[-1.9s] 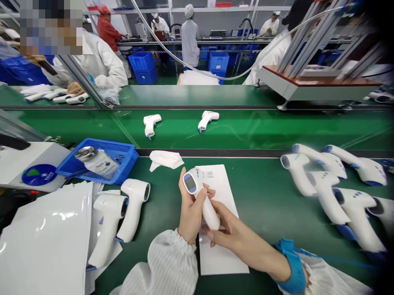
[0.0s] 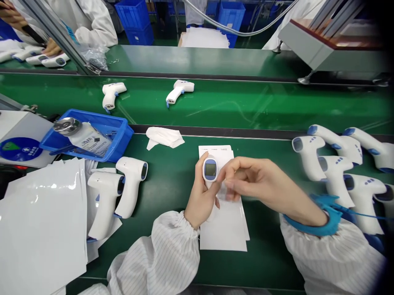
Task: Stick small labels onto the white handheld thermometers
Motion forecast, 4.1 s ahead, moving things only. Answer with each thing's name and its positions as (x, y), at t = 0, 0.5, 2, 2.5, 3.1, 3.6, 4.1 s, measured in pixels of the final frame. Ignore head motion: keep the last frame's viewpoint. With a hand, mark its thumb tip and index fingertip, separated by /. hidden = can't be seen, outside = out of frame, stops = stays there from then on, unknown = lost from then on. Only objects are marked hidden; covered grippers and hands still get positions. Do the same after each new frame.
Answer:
white handheld thermometer: (211, 175) (216, 179) hidden (217, 184) (217, 184) (215, 180) (213, 182)
small clear printed label: (222, 186) (216, 172) (219, 173) (219, 173) (218, 174) (216, 170) hidden
right hand: (221, 182)/(227, 186) (220, 168)/(222, 171) (222, 165)/(222, 168) (221, 165)/(222, 168) (219, 164)/(221, 167) (212, 173)/(212, 162) (218, 165)/(217, 161)

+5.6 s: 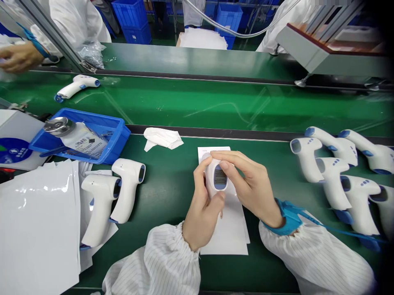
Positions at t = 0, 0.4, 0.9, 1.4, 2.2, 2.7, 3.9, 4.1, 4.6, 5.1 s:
white handheld thermometer: (216, 180) (213, 176) (236, 91) stops
white handheld thermometer: (307, 156) (307, 156) (307, 156) (304, 151) (197, 183) (200, 185) (214, 187) stops
small clear printed label: hidden hidden hidden hidden (208, 188) (210, 217) (213, 174) stops
left hand: (222, 187)/(213, 161) (225, 197)/(205, 155) (209, 177)/(198, 153) (210, 177)/(201, 158) (205, 170)/(191, 149) (208, 171)/(195, 148) (218, 185)/(207, 152) (219, 186)/(207, 152) (221, 186)/(207, 153) (212, 178)/(205, 152)
right hand: (222, 163)/(209, 160) (205, 190)/(205, 150) (235, 122)/(247, 107) (285, 161)/(303, 151) (212, 186)/(205, 189) (212, 217)/(218, 219) (217, 165)/(218, 169) stops

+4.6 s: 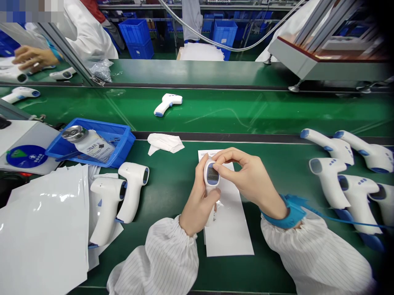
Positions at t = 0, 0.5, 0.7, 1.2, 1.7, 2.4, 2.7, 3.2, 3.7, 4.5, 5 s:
white handheld thermometer: (211, 182) (211, 183) (211, 184) (212, 184) (203, 177) (199, 169) (198, 169) (209, 179) (206, 175) (175, 108) (175, 108)
white handheld thermometer: (329, 145) (329, 145) (329, 145) (329, 145) (329, 145) (329, 145) (329, 145) (329, 145) (329, 145) (326, 133) (248, 155)
left hand: (220, 185)/(207, 155) (212, 178)/(205, 154) (213, 179)/(206, 155) (213, 180)/(206, 156) (201, 168)/(199, 159) (200, 172)/(197, 158) (199, 171)/(195, 158) (214, 189)/(199, 154) (216, 198)/(199, 155) (215, 202)/(220, 171) (216, 170)/(210, 155)
right hand: (216, 166)/(216, 169) (218, 167)/(218, 169) (217, 166)/(217, 169) (217, 166)/(217, 169) (212, 163)/(212, 169) (208, 171)/(214, 177) (205, 181)/(212, 172) (201, 178)/(203, 159) (197, 183)/(205, 152) (289, 126)/(297, 120) (243, 177)/(230, 175)

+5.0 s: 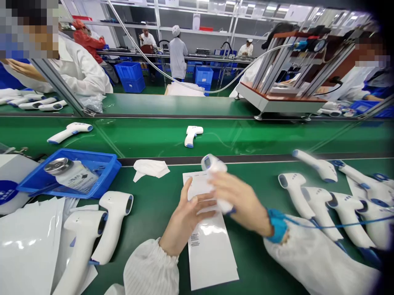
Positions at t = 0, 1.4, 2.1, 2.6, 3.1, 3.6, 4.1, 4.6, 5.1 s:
white handheld thermometer: (217, 178) (187, 213) hidden hidden hidden (192, 206) (196, 208) (197, 210) (198, 211)
small clear printed label: hidden (194, 238) hidden hidden hidden (197, 218) (196, 201) stops
left hand: (196, 192)/(193, 179) (197, 208)/(187, 183) outside outside outside (205, 207)/(187, 181) (203, 214)/(190, 184) (205, 213)/(191, 185) (207, 214)/(192, 184)
right hand: (219, 197)/(208, 196) (198, 233)/(196, 238) unknown

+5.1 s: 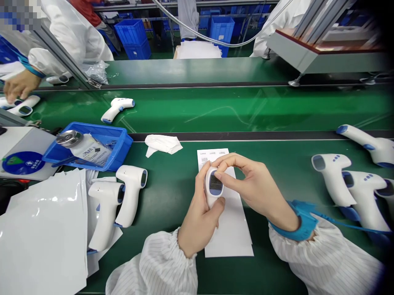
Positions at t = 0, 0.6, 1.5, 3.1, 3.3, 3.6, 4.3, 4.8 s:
white handheld thermometer: hidden hidden hidden hidden hidden (208, 119) (243, 80) (243, 80)
white handheld thermometer: (334, 176) (334, 176) (334, 176) (334, 176) (334, 176) (337, 173) (343, 168) (213, 191)
left hand: (225, 193)/(208, 161) (221, 189)/(208, 162) (215, 185)/(206, 163) (209, 187)/(202, 165) (190, 178)/(180, 161) (207, 183)/(202, 162) (213, 182)/(214, 173) (216, 181)/(190, 159)
right hand: (217, 172)/(220, 176) (217, 171)/(219, 175) (217, 172)/(217, 172) (220, 172)/(212, 168) (213, 179)/(213, 171) (212, 140)/(212, 138) (329, 171)/(338, 167) (214, 215)/(203, 183)

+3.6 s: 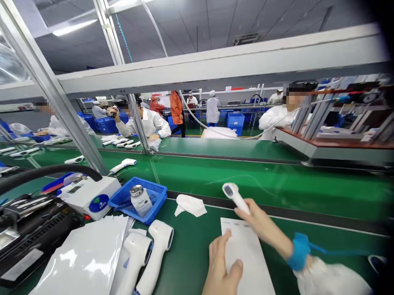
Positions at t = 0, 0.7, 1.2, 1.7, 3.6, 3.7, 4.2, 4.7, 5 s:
white handheld thermometer: (237, 198) (254, 183) stops
white handheld thermometer: outside outside (247, 265) (218, 230) (241, 252) stops
small clear printed label: hidden hidden hidden (230, 230) (240, 247) stops
left hand: (236, 262)/(229, 232) (242, 261)/(242, 251) (246, 257)/(218, 226) (224, 222)/(210, 203) (245, 270)/(233, 221) (247, 271)/(233, 221) (241, 254)/(230, 222) (242, 258)/(232, 223) (242, 257)/(233, 224)
right hand: (237, 210)/(238, 207) outside outside/(232, 256) (236, 226)/(230, 229) (244, 239)/(244, 242) stops

